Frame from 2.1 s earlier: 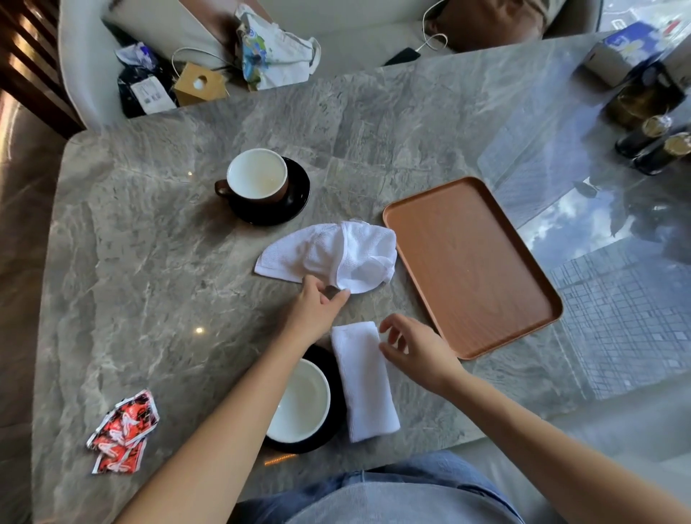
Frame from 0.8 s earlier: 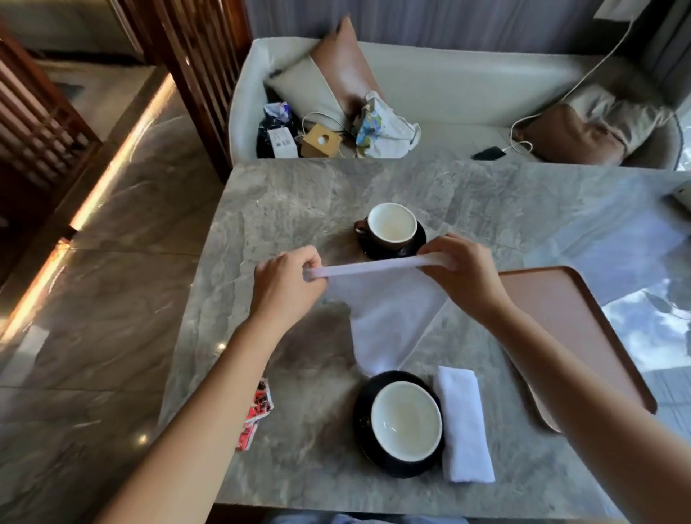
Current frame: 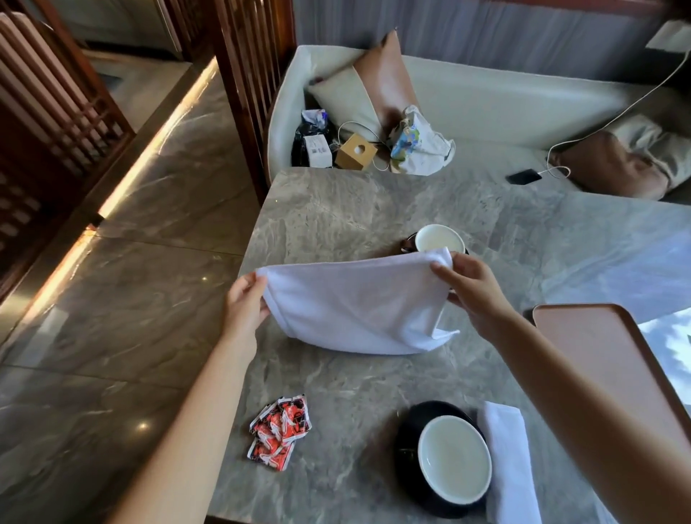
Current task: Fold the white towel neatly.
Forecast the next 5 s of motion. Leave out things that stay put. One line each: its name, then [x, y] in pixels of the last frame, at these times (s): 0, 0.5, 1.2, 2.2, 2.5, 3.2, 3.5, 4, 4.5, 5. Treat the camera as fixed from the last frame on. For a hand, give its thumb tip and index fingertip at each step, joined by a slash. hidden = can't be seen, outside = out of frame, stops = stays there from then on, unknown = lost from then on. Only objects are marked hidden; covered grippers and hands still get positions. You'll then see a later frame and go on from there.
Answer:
white towel: [356, 304] [324, 204] [342, 359] [343, 351] [342, 350] [342, 350] [342, 350] [343, 344] [330, 319] [332, 314]
left hand: [265, 276]/[271, 274] [208, 167]/[216, 165] [263, 345]/[269, 348] [274, 313]/[274, 319] [321, 336]/[325, 315] [317, 356]/[309, 319] [317, 356]/[309, 320] [305, 346]/[304, 325] [334, 307]/[312, 275] [342, 299]/[352, 270]
right hand: [431, 263]/[426, 266] [419, 171]/[414, 171] [417, 331]/[413, 344] [409, 304]/[409, 315] [345, 337]/[341, 311] [383, 353]/[383, 315] [383, 351]/[382, 314] [388, 330]/[382, 306] [395, 329]/[382, 315] [371, 354]/[361, 350]

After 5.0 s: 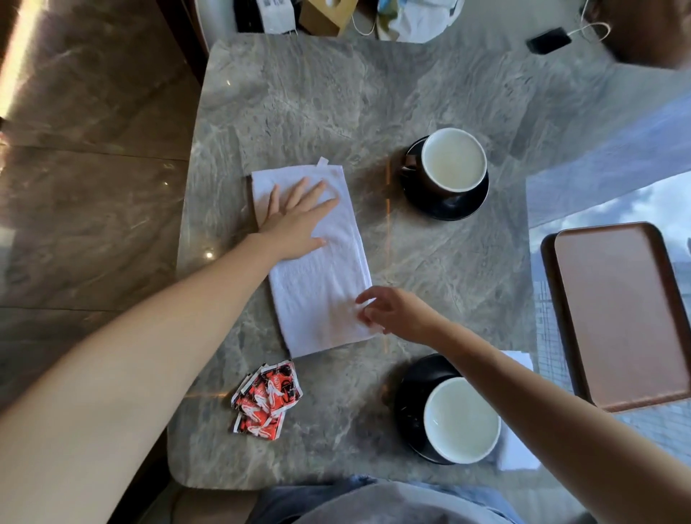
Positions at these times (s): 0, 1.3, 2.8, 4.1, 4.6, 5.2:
white towel: [314, 260] [313, 255] [332, 317] [325, 306] stops
left hand: [325, 239]/[336, 199] [306, 338]/[309, 331] [281, 304]/[281, 306] unknown
right hand: [367, 310]/[353, 305] [378, 313]/[355, 302] [363, 283]/[356, 284] [311, 301]/[300, 273] [319, 299]/[307, 268] [331, 302]/[332, 263]

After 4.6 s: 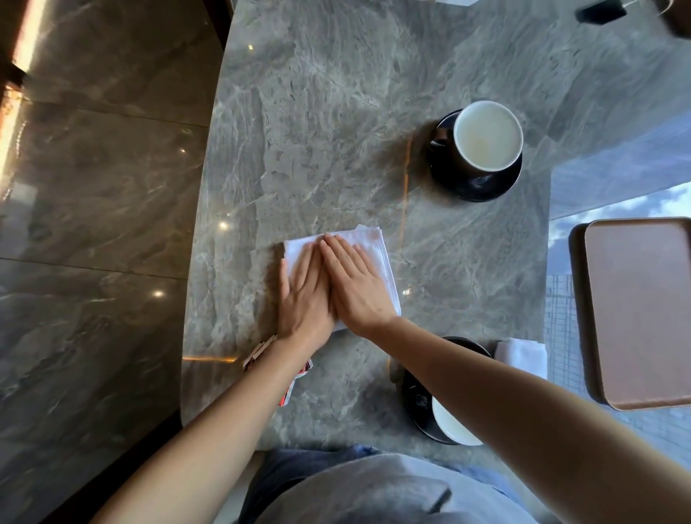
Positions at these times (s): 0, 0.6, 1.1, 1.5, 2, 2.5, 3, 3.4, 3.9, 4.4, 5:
white towel: [341, 279] [341, 279] [341, 279] [341, 279] [341, 279] [341, 279] [350, 282] [376, 295] [379, 305] stops
left hand: [335, 288]/[326, 247] [333, 284]/[303, 248] [332, 286]/[302, 250] [335, 291]/[310, 251] [337, 339]/[330, 272] [301, 330]/[319, 294] [319, 329]/[326, 314] [362, 324]/[357, 334] [363, 336]/[348, 348] [353, 325]/[340, 343] [351, 321]/[335, 342]
right hand: [335, 273]/[325, 241] [347, 277]/[350, 237] [347, 283]/[351, 238] [345, 286]/[349, 239] [364, 329]/[358, 266] [396, 304]/[383, 286] [396, 272]/[396, 278] [407, 257]/[407, 244] [416, 269]/[416, 260] [399, 261]/[402, 248] [403, 257]/[400, 241]

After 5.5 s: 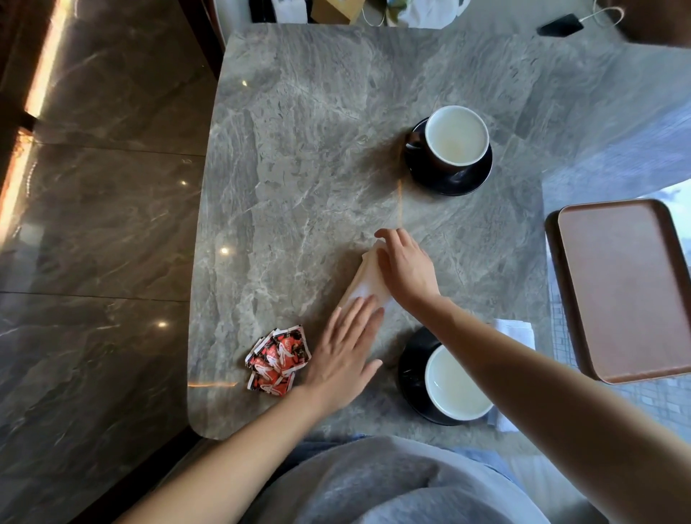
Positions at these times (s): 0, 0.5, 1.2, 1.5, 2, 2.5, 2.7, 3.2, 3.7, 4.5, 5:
white towel: [368, 290] [365, 295] [365, 295] [379, 292] [376, 294] [382, 298] [406, 279] [497, 256] [524, 168] [498, 154] [502, 153]
left hand: [380, 362]/[376, 310] [371, 357]/[369, 301] [373, 374]/[365, 311] [362, 318]/[355, 278] [356, 296]/[349, 287] [368, 297]/[364, 297] [400, 295]/[370, 265] [493, 283]/[470, 266] [512, 195]/[515, 201] [493, 187]/[486, 196] [492, 194]/[488, 199]
right hand: [382, 246]/[378, 235] [371, 252]/[370, 230] [357, 256]/[357, 224] [472, 223]/[456, 228] [392, 269]/[391, 277] [378, 288]/[385, 281] [409, 264]/[410, 252] [506, 233]/[491, 239] [543, 143]/[543, 143] [518, 152]/[522, 132] [515, 158]/[522, 136]

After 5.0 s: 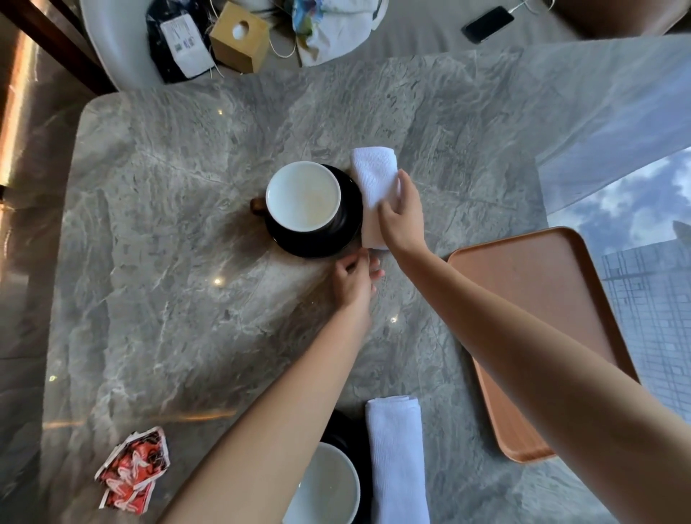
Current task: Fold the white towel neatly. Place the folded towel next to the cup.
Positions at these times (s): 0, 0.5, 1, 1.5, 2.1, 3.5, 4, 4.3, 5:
bunch of red sauce packets: [132, 469] [132, 469] [132, 469] [132, 469] [138, 472] [86, 501] [83, 513] [85, 508] [83, 492]
left hand: [364, 250]/[364, 254] [333, 314]/[311, 277] [208, 393]/[166, 350] [110, 467]/[81, 436] [123, 466]/[112, 448] [46, 515]/[54, 494] [74, 495]/[91, 494] [72, 495]/[87, 491] [72, 498]/[81, 482]
right hand: [386, 205]/[397, 177] [359, 276]/[383, 236] [230, 372]/[246, 315] [125, 457]/[123, 398] [145, 465]/[132, 429] [130, 486]/[111, 461] [50, 515]/[36, 516] [53, 498]/[41, 483] [91, 487]/[104, 476]

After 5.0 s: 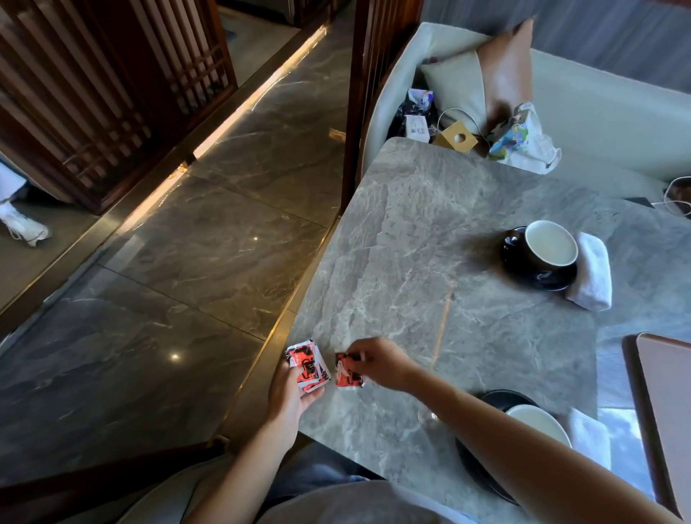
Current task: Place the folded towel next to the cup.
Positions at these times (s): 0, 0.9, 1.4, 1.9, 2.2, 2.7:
bunch of red sauce packets: [318, 366] [332, 362] [379, 357] [509, 377] [614, 411] outside
left hand: [304, 368]/[306, 362] [331, 347]/[338, 349] [378, 341]/[388, 337] [504, 366]/[507, 361] [601, 395]/[588, 397] outside
right hand: [346, 360]/[348, 360] [329, 338]/[328, 321] [366, 383]/[369, 315] [540, 352]/[530, 333] [630, 389]/[606, 373] outside

